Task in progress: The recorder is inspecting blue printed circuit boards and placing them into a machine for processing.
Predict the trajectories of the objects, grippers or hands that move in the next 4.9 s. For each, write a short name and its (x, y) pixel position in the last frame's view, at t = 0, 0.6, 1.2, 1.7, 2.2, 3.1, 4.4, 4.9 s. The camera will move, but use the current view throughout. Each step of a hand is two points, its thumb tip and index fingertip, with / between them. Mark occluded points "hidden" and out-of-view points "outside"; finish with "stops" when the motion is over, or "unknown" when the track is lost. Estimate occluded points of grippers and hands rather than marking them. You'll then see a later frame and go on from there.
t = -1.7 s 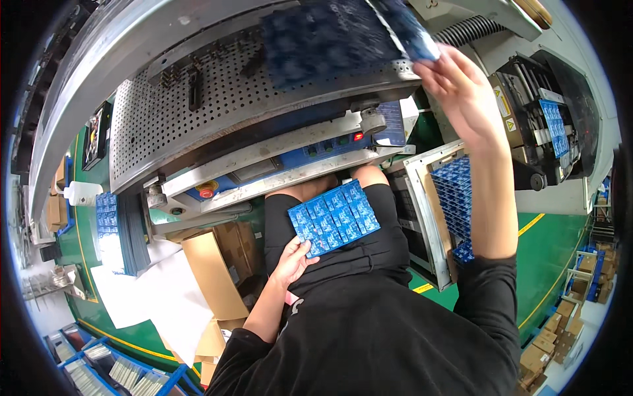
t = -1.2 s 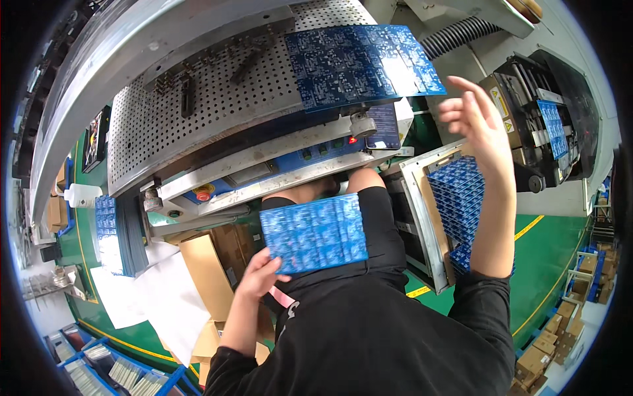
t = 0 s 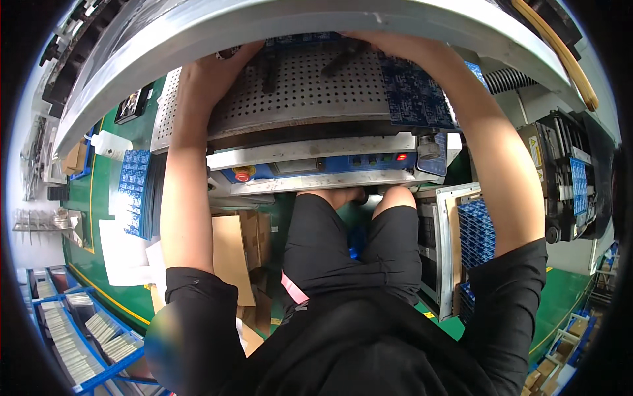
blue circuit board panel: (425, 91) (425, 91) (425, 91) (425, 91) (425, 91) (499, 136) (371, 237) (369, 233)
blue circuit board panel: (302, 39) (293, 23) (292, 25) (300, 23) (312, 31) (312, 31) hidden hidden
left hand: (262, 44)/(235, 33) (253, 46)/(219, 55) (253, 44)/(220, 56) (239, 55)/(216, 57) (404, 219)/(419, 209) (416, 201)/(428, 185) (324, 267)/(333, 240) (322, 259)/(330, 233)
right hand: (375, 16)/outside (341, 26)/outside (338, 26)/outside (367, 24)/(396, 2) (503, 142)/(487, 133) (535, 190)/(528, 181) (420, 242)/(397, 237) (418, 231)/(396, 226)

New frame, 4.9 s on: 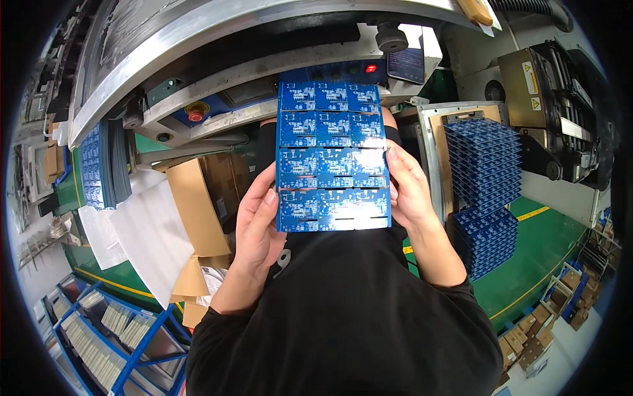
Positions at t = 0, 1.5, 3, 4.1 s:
blue circuit board panel: (331, 154) (329, 158) (482, 188) (507, 222)
left hand: (273, 192)/(283, 160) (268, 191)/(281, 159) (345, 137)/(352, 131) (325, 142)/(332, 133)
right hand: (393, 148)/(364, 143) (393, 149)/(365, 147) (500, 211)/(490, 210) (505, 208)/(493, 213)

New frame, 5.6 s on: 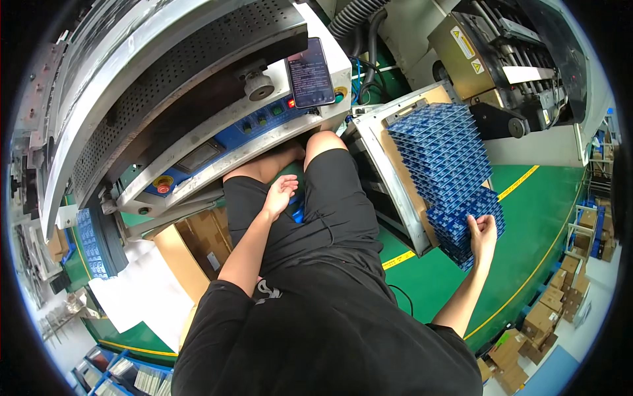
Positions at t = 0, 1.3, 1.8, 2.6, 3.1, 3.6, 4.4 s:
blue circuit board panel: (465, 213) (466, 204) (486, 214) (521, 231) (389, 177) (380, 189) (451, 135)
left hand: (291, 187)/(297, 178) (294, 119)/(295, 96) (286, 121)/(285, 96) (295, 188)/(296, 183) (324, 206)/(347, 179) (310, 222)/(330, 185) (314, 211)/(329, 191)
right hand: (471, 216)/(478, 223) (473, 202)/(467, 214) unknown

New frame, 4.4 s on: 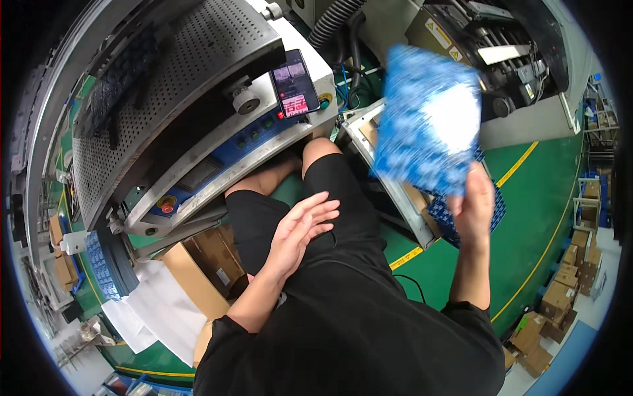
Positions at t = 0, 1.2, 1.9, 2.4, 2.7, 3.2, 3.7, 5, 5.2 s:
blue circuit board panel: (121, 79) (121, 79) (121, 79) (121, 79) (121, 79) (121, 79) (121, 79) (116, 83) (135, 67)
blue circuit board panel: (427, 119) (489, 39) (500, 37) stops
blue circuit board panel: hidden hidden hidden (95, 259) (95, 258) (102, 270) (227, 255) (268, 212) (272, 198)
left hand: (310, 212)/(323, 192) (282, 205)/(291, 196) (220, 216)/(222, 207) (109, 277)/(101, 279) (112, 272)/(104, 273) (120, 286)/(110, 278) (206, 288)/(205, 280) (250, 250)/(253, 238) (246, 240)/(250, 227)
right hand: (472, 170)/(452, 166) (509, 74)/(501, 79) (457, 100)/(439, 90) (451, 96)/(437, 89) (501, 75)/(491, 69) (443, 89)/(430, 87) (276, 231)/(265, 234) (153, 45)/(167, 31) (184, 12)/(182, 17)

